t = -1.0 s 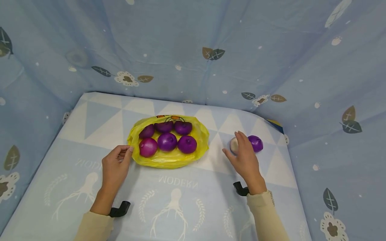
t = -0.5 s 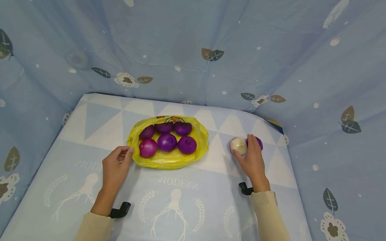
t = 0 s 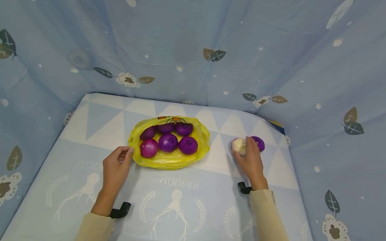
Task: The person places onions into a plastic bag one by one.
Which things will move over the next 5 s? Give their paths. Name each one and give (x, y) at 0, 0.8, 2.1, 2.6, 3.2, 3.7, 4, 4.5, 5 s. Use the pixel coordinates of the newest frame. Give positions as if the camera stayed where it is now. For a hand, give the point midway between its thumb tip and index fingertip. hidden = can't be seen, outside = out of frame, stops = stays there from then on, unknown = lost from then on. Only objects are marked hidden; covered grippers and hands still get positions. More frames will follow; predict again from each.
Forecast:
white onion: (239, 145) (239, 145) (233, 148) (228, 145) (213, 142) (195, 141) (190, 139) (181, 136) (180, 134)
right hand: (239, 145) (238, 146) (232, 149) (227, 147) (213, 144) (196, 143) (190, 140) (182, 136) (180, 135)

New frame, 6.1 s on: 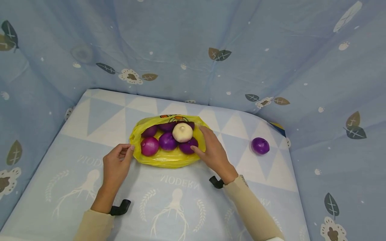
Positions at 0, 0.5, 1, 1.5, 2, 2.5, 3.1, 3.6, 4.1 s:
purple onion: (260, 145) (260, 145) (260, 145) (260, 145) (261, 145) (259, 145) (257, 147) (250, 150) (240, 146)
right hand: (194, 138) (220, 139) (245, 140) (259, 142) (259, 144) (260, 145) (258, 146) (250, 149) (239, 147)

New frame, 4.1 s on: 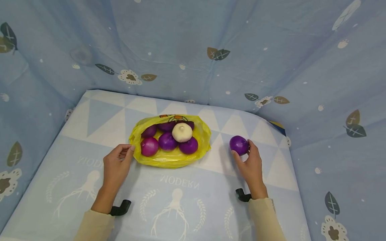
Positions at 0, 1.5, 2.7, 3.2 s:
purple onion: (239, 145) (172, 153) (170, 160) (171, 160)
right hand: (238, 146) (172, 155) (169, 160) (175, 161)

